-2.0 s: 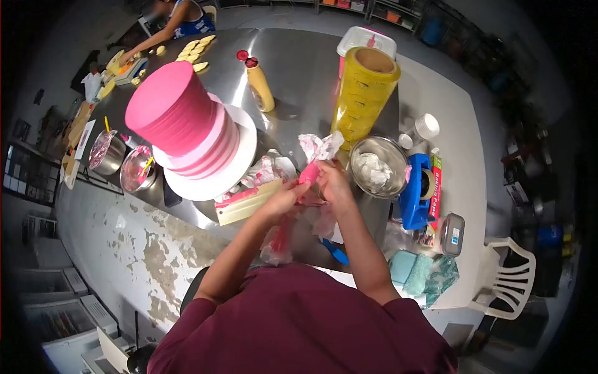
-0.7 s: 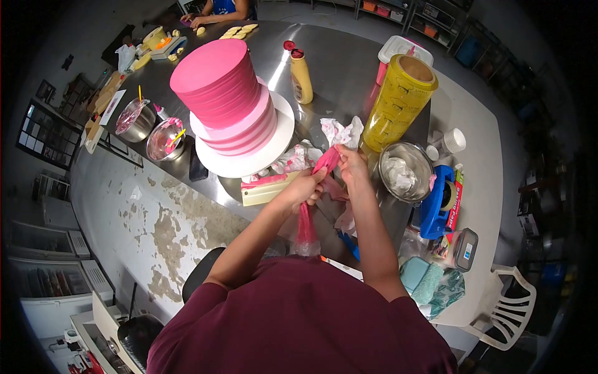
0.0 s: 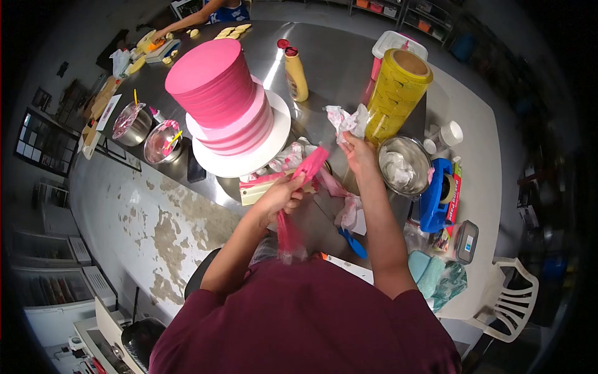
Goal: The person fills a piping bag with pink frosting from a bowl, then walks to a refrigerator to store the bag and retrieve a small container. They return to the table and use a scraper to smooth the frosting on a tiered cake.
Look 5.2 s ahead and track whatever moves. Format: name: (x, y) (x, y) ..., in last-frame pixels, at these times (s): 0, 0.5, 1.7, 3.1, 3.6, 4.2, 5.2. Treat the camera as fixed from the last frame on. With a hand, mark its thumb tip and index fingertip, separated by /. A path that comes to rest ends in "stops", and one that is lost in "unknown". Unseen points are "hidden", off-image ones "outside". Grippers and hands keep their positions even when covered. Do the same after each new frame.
dark pink piping bag: (306, 171) (317, 189) (338, 193) (321, 187) (311, 185) (318, 186) (321, 181)
light pink piping bag: (335, 188) (335, 188) (333, 181) (345, 185) (354, 183) (362, 184) (364, 188)
crumpled white tissue with pink stains: (347, 122) (351, 151) (351, 157) (361, 163) (343, 148) (353, 150) (358, 152)
left hand: (303, 174)/(303, 183) (321, 210)/(322, 201) (341, 210)/(344, 202) (337, 203)/(335, 197) (329, 207)/(326, 194) (335, 207)/(332, 194) (331, 204)/(332, 199)
right hand: (345, 133)/(349, 127) (352, 163)/(352, 159) (354, 173)/(351, 167) (369, 175)/(366, 171) (354, 164)/(355, 164) (368, 177)/(370, 170) (365, 174)/(372, 173)

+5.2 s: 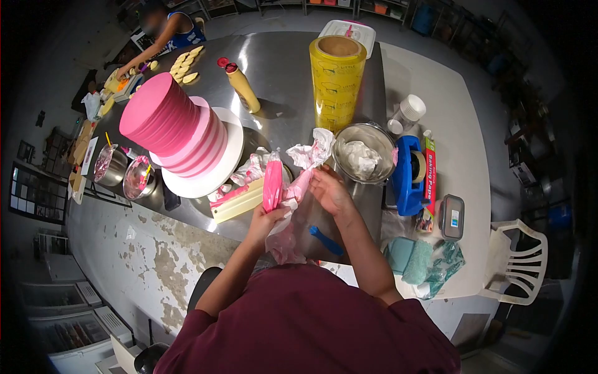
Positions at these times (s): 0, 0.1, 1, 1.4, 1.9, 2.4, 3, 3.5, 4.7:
dark pink piping bag: (272, 188) (273, 189) (246, 195) (281, 208) (286, 223) (221, 263) (193, 286) (118, 255) (84, 224)
light pink piping bag: (297, 188) (298, 190) (279, 189) (303, 188) (292, 193) (227, 232) (184, 259) (119, 239) (88, 214)
crumpled white tissue with pink stains: (312, 151) (316, 151) (313, 154) (325, 173) (325, 167) (277, 153) (275, 161) (275, 161) hidden
left hand: (285, 208)/(287, 203) (286, 209)/(287, 204) (268, 217)/(268, 200) (291, 221)/(286, 204) (286, 228)/(285, 208) (233, 259)/(216, 252) (198, 281)/(184, 282) (128, 247)/(118, 248) (88, 222)/(91, 218)
right hand: (316, 171)/(323, 168) (316, 171)/(324, 168) (310, 173)/(321, 174) (321, 189)/(324, 188) (322, 186)/(326, 183) (293, 169)/(291, 166) (282, 173)/(281, 171) (218, 236)/(216, 234) (102, 178)/(106, 179)

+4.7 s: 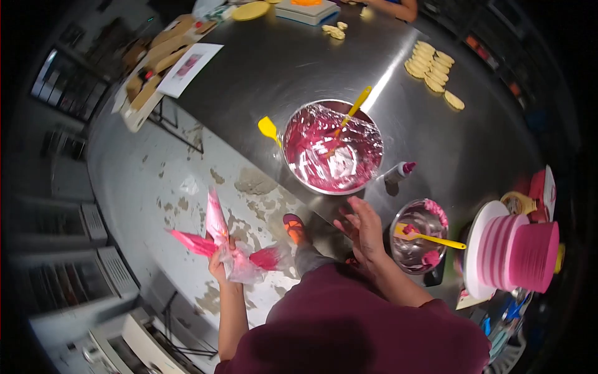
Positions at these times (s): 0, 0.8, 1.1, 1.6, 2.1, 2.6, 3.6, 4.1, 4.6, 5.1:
dark pink piping bag: (198, 244) (129, 185) (88, 194) (69, 208) (82, 202) (124, 216) (287, 103) (298, 142) (247, 100) (256, 119)
light pink piping bag: (217, 223) (130, 172) (78, 187) (61, 200) (72, 204) (121, 284) (396, 193) (361, 125) stops
clear plastic wrap sheet: (334, 147) (334, 147) (334, 147) (334, 147) (334, 147) (334, 147) (334, 147) (331, 147) (287, 97) (300, 121)
yellow spatula with pink frosting: (353, 110) (353, 110) (353, 110) (353, 110) (353, 110) (353, 110) (353, 110) (353, 110) (353, 110) (351, 129)
left hand: (219, 248)/(222, 235) (136, 193)/(145, 189) (92, 199)/(94, 187) (70, 208)/(71, 202) (84, 205)/(85, 200) (129, 234)/(130, 229) (288, 131)/(290, 115) (299, 167)/(299, 143) (276, 118)/(272, 117) (274, 133)/(268, 136)
right hand: (354, 201)/(350, 200) (305, 190)/(313, 191) (129, 179)/(133, 178) (71, 203)/(73, 203) (88, 208)/(91, 205) (155, 278)/(166, 275) (390, 198)/(405, 204) (384, 158)/(394, 152) (293, 63)/(294, 59) (364, 124)/(370, 114)

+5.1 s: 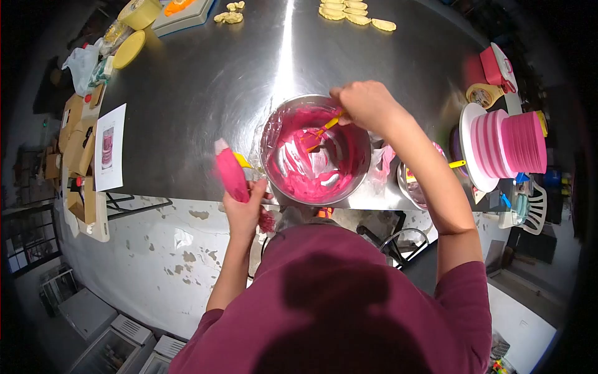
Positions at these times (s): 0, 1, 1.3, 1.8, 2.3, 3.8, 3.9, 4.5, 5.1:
dark pink piping bag: (233, 176) (250, 175) (250, 178) (248, 171) (216, 191) (246, 344) (241, 351) (233, 362) (229, 357)
yellow spatula with pink frosting: (330, 124) (346, 174) (324, 178) (351, 157) (370, 151) stops
left hand: (263, 180)/(256, 184) (275, 183)/(264, 177) (276, 185)/(266, 181) (275, 179)/(267, 176) (243, 189)/(245, 197) (227, 349)/(231, 346) (224, 356)/(227, 352) (219, 369)/(220, 369) (220, 369)/(220, 365)
right hand: (343, 116)/(342, 101) (363, 167)/(367, 165) (339, 176)/(346, 174) (371, 152)/(372, 150) (348, 214)/(333, 205) (247, 335)/(251, 332) (241, 341)/(245, 337) (227, 347)/(227, 351) (244, 343)/(239, 346)

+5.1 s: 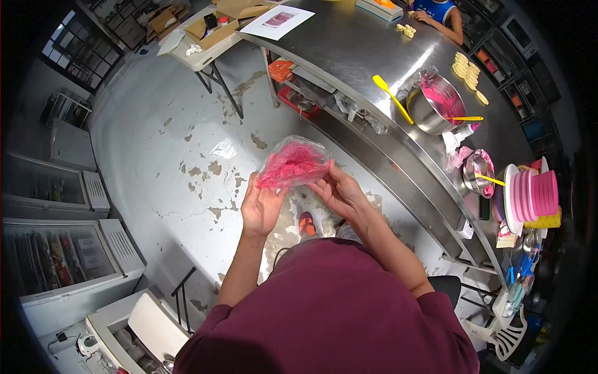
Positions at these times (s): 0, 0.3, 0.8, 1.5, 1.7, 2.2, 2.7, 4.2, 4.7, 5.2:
dark pink piping bag: (293, 165) (307, 163) (297, 153) (386, 166) (406, 155) (459, 190) (482, 228) (485, 221) (483, 238) (484, 229)
left hand: (254, 179)/(267, 168) (267, 177)/(281, 165) (311, 189)/(317, 172) (365, 148)/(386, 140) (401, 139)/(415, 138) (445, 169)/(450, 163) (484, 215)/(486, 203) (491, 231)/(496, 208) (479, 240)/(480, 223) (477, 227)/(480, 210)
right hand: (331, 159)/(318, 161) (344, 152)/(329, 148) (342, 128)/(324, 127) (425, 142)/(399, 146) (437, 136)/(416, 139) (488, 177)/(478, 177) (501, 208)/(495, 209) (502, 219)/(498, 214) (509, 223)/(502, 226) (512, 221)/(507, 221)

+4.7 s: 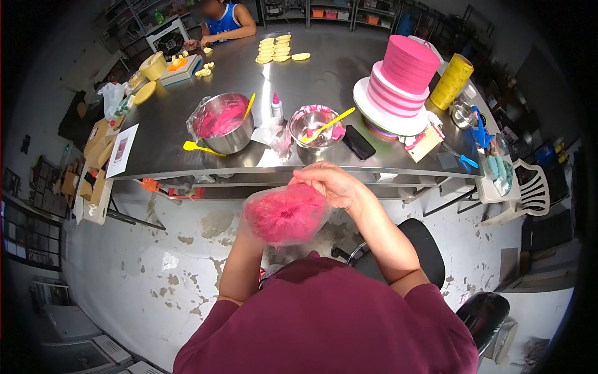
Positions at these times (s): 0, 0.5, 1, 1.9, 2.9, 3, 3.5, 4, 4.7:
dark pink piping bag: (286, 214) (282, 203) (277, 198) (289, 196) (285, 175) (284, 176) (286, 176) (288, 186) (293, 184)
left hand: (292, 216)/(289, 197) (282, 205)/(281, 184) (300, 207)/(284, 175) (298, 211)/(292, 178) (286, 173)/(281, 157) (278, 172)/(273, 155) (271, 174)/(278, 156) (289, 181)/(290, 164) (277, 171)/(291, 159)
right hand: (299, 170)/(292, 184) (306, 163)/(296, 170) (311, 165)/(295, 167) (315, 153)/(302, 161) (316, 152)/(296, 151) (319, 150)/(296, 149) (313, 144)/(295, 146) (320, 151)/(309, 154) (319, 150)/(300, 158)

